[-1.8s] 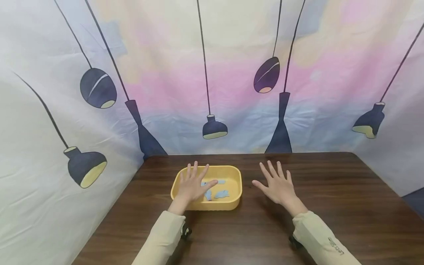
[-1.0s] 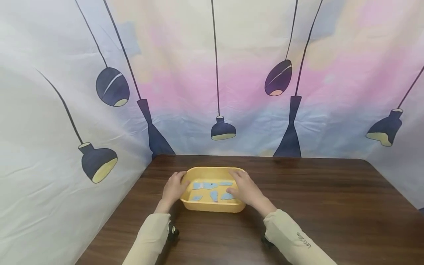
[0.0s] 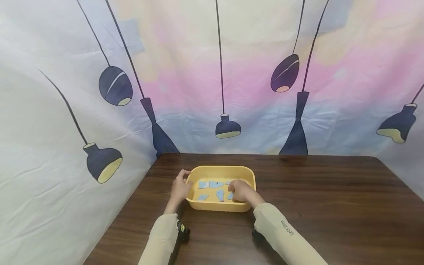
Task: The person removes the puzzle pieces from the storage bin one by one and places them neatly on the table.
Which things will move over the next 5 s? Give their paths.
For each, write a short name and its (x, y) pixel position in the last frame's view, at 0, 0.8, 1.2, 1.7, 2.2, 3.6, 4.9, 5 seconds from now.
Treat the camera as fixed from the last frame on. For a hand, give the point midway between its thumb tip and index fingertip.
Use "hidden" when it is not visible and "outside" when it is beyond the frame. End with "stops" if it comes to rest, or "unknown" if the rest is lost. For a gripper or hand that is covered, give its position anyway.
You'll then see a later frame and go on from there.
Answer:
light blue jagged puzzle piece: (231, 196) (228, 185) (244, 178) (268, 187) (265, 196) stops
light blue puzzle piece with pink spot: (221, 195) (221, 195) (221, 195) (221, 195) (221, 195) (219, 194) (239, 182) (248, 181)
right hand: (226, 196) (220, 186) (238, 178) (261, 186) (258, 195) (214, 194) (237, 177) (246, 176)

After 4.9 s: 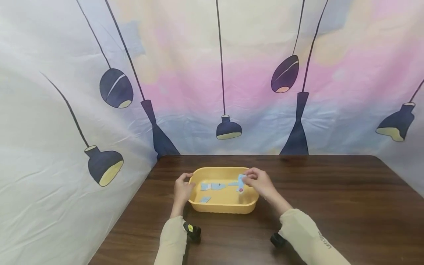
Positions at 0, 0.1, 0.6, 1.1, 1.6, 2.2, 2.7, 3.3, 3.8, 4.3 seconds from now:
light blue puzzle piece with pink spot: (241, 183) (250, 182) (281, 191) (281, 198) stops
small light blue pointed puzzle piece: (205, 199) (205, 199) (205, 199) (205, 199) (205, 199) (205, 199) (204, 200) (204, 199) (210, 187) (245, 177)
right hand: (239, 178) (248, 176) (277, 186) (279, 195) (255, 178) (200, 195) (199, 202) (200, 202) (205, 189) (240, 178)

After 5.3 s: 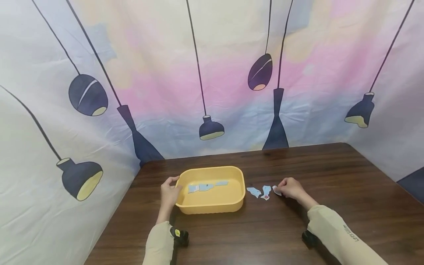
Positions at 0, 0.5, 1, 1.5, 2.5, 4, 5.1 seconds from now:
narrow light blue puzzle piece: (222, 183) (222, 183) (222, 183) (222, 183) (217, 186) (281, 181) hidden
right hand: (273, 191) (268, 185) (235, 174) (213, 178) (211, 187) (278, 183) (240, 173)

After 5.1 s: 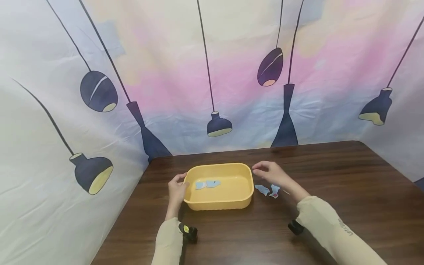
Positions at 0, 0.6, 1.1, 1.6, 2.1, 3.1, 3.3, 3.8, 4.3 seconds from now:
large light blue puzzle piece with dark dot: (213, 184) (213, 184) (213, 184) (211, 185) (215, 183) (252, 174) (275, 176) (305, 184) (309, 187)
right hand: (249, 171) (207, 180) (209, 182) (208, 186) (211, 184) (251, 174) (274, 176) (304, 183) (309, 186)

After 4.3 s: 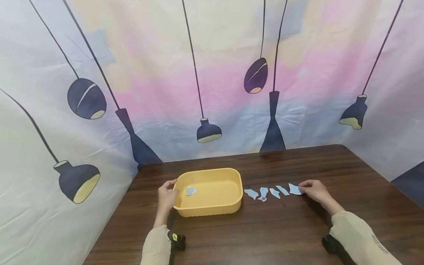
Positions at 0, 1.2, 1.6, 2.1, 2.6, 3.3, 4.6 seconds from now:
right hand: (296, 188) (218, 178) (188, 190) (184, 190) (184, 195) (187, 196) unknown

